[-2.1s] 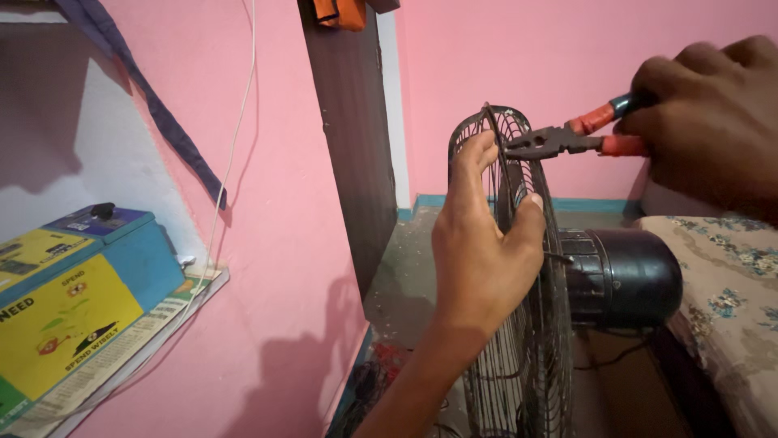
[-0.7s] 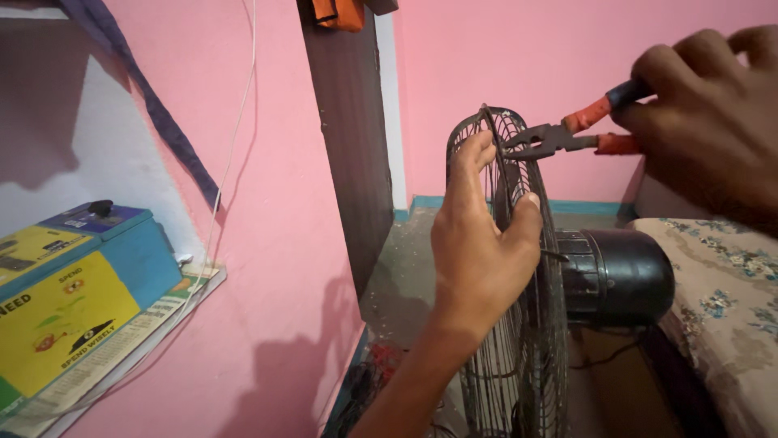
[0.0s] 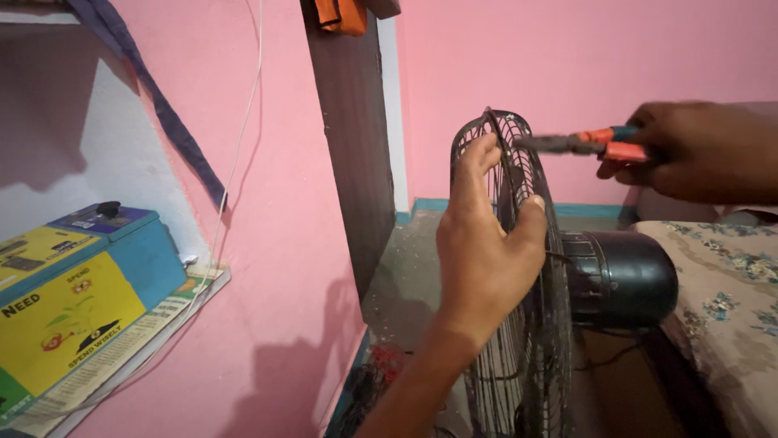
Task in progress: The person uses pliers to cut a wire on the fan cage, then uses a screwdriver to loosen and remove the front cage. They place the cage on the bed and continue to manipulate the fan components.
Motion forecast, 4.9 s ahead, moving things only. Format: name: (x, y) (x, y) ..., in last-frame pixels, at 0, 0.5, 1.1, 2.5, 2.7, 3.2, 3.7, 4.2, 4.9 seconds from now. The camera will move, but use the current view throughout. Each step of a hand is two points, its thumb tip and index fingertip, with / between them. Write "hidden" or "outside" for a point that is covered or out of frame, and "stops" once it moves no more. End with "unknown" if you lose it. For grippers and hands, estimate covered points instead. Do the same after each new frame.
pliers with orange and teal handles: (586, 145) (548, 109) (535, 103) (518, 96) (519, 106) (517, 105) (526, 102) (525, 94) (527, 90)
right hand: (630, 177)/(621, 178) (530, 169)/(525, 154) (522, 170)/(519, 154) (522, 162)/(519, 145) (523, 165)/(524, 150) (519, 161)/(533, 145) (531, 162)/(528, 147) (527, 160)/(524, 142) (526, 161)/(522, 148)

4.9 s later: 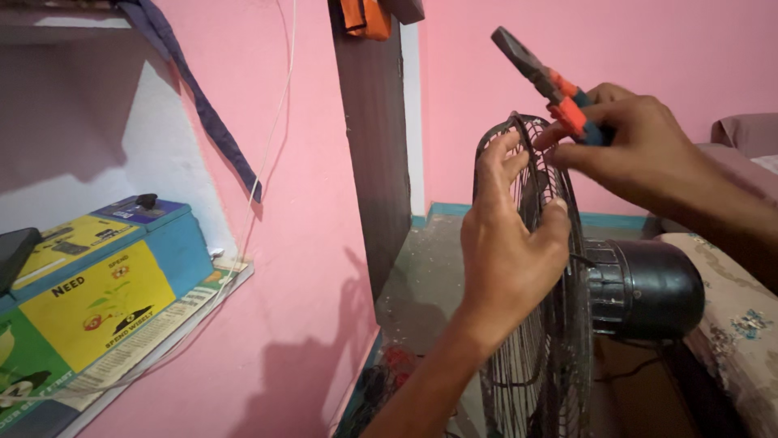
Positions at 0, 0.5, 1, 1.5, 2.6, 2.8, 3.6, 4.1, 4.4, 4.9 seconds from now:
pliers with orange and teal handles: (556, 92) (573, 102) (554, 110) (552, 108) (558, 103) (555, 106) (561, 104) (564, 102) (574, 104) (577, 103)
right hand: (552, 163)/(548, 151) (567, 164)/(561, 141) (552, 168)/(551, 151) stops

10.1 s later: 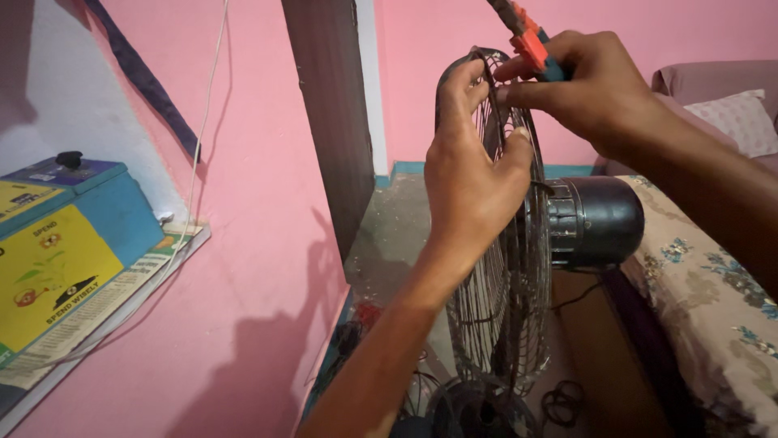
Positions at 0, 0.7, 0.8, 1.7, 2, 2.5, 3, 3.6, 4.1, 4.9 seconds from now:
pliers with orange and teal handles: (524, 34) (520, 32) (521, 30) (518, 34) (522, 34) (523, 31) (530, 31) (513, 39) (517, 33) (559, 31)
right hand: (508, 100)/(505, 77) (510, 99)/(507, 74) (509, 95)/(506, 69) (510, 96)/(507, 76) (510, 95)/(507, 72) (510, 99)/(510, 71) (510, 98)/(509, 76) (510, 100)/(505, 79) (512, 97)/(507, 73) (529, 95)/(537, 79)

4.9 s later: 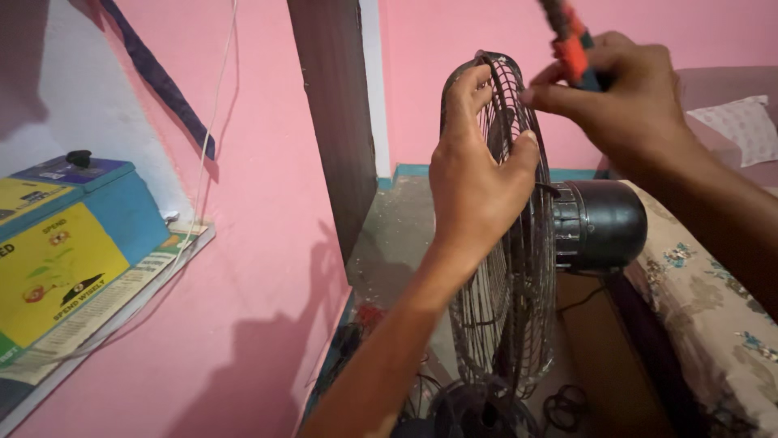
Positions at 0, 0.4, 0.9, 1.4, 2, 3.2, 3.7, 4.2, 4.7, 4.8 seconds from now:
pliers with orange and teal handles: (566, 39) (562, 55) (559, 62) (578, 68) (597, 109) (607, 400) (635, 437) outside outside outside
front wire fan cage: (484, 269) (470, 233) (438, 365) (479, 373) (486, 374) (421, 330) stops
left hand: (524, 133)/(478, 65) (469, 109)/(467, 63) (473, 147)/(468, 106) (467, 276)/(455, 265) (479, 282)/(470, 263) outside outside outside outside outside
right hand: (536, 101)/(544, 85) (532, 109)/(532, 101) (535, 116)/(531, 104) (543, 113)/(544, 111) (557, 155)/(562, 154) outside outside outside outside outside

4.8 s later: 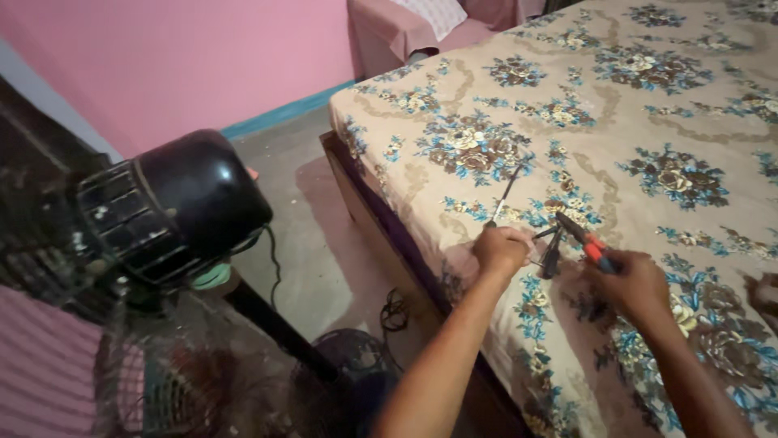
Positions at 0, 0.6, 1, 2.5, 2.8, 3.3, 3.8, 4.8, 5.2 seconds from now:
pliers with orange and teal handles: (588, 243) (634, 245) (625, 259) hidden hidden hidden hidden hidden hidden
front wire fan cage: (158, 383) (158, 383) (158, 383) (158, 383) (158, 383) (254, 370) (240, 379) (239, 372) (238, 372)
left hand: (529, 238)/(530, 244) (517, 258)/(519, 250) (520, 260)/(518, 247) outside/(153, 417) (176, 422)/(179, 403) outside outside outside outside
right hand: (585, 272)/(598, 259) (621, 272)/(643, 259) (611, 282)/(634, 274) (242, 396)/(243, 379) (267, 412)/(266, 395) (273, 410)/(271, 387) (235, 431)/(229, 413) (232, 428)/(232, 404) (229, 434)/(224, 407)

